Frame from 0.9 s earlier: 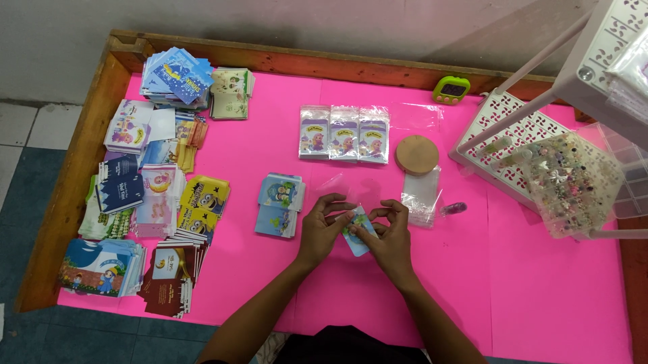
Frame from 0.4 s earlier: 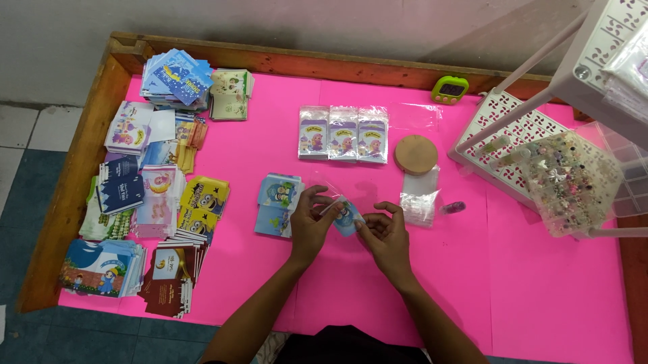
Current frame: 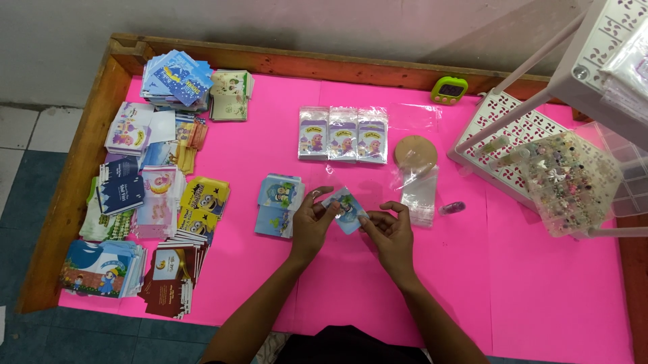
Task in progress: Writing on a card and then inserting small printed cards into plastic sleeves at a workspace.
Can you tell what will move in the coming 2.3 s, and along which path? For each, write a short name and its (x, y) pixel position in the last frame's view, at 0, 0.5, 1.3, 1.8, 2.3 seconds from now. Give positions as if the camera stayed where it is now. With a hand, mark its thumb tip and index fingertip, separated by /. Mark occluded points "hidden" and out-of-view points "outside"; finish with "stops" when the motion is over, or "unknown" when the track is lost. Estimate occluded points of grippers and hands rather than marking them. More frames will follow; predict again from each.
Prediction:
small blue illustrated card: (346, 211) (352, 205) (356, 201) stops
clear plastic sleeve: (339, 202) (348, 200) (354, 199) (354, 200) (357, 203)
left hand: (338, 203)/(332, 188) (337, 205)/(338, 202) (351, 214)/(346, 213) (349, 213)/(344, 214) (338, 207)/(338, 204)
right hand: (363, 221)/(382, 207) (369, 217)/(390, 205) (369, 218)/(390, 205) (371, 217)/(391, 202) (376, 215)/(399, 198)

